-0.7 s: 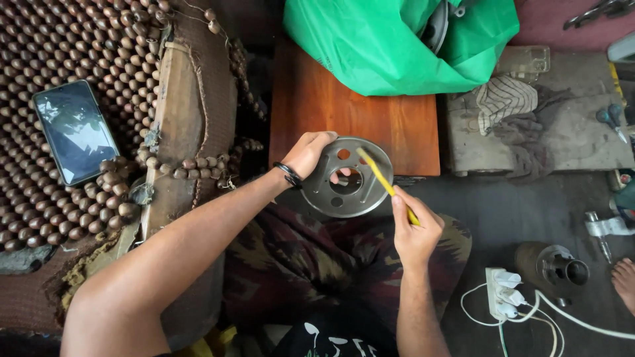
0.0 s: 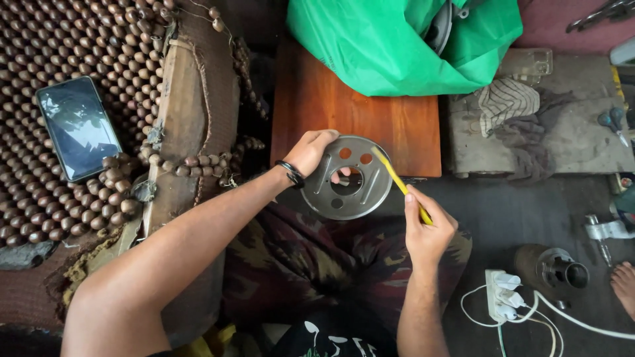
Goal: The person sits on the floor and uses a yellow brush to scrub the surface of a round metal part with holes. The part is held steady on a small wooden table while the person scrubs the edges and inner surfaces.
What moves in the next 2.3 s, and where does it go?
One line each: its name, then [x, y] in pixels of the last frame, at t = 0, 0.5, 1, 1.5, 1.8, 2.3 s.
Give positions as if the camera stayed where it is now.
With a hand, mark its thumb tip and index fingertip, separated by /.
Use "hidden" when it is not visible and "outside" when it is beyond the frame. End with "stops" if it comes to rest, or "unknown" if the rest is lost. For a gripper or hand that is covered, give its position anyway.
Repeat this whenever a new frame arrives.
right hand: [409, 195]/[407, 188] [406, 192]/[406, 185] [401, 192]/[400, 186] [396, 194]/[395, 186] [404, 195]/[402, 187] [402, 193]/[401, 186]

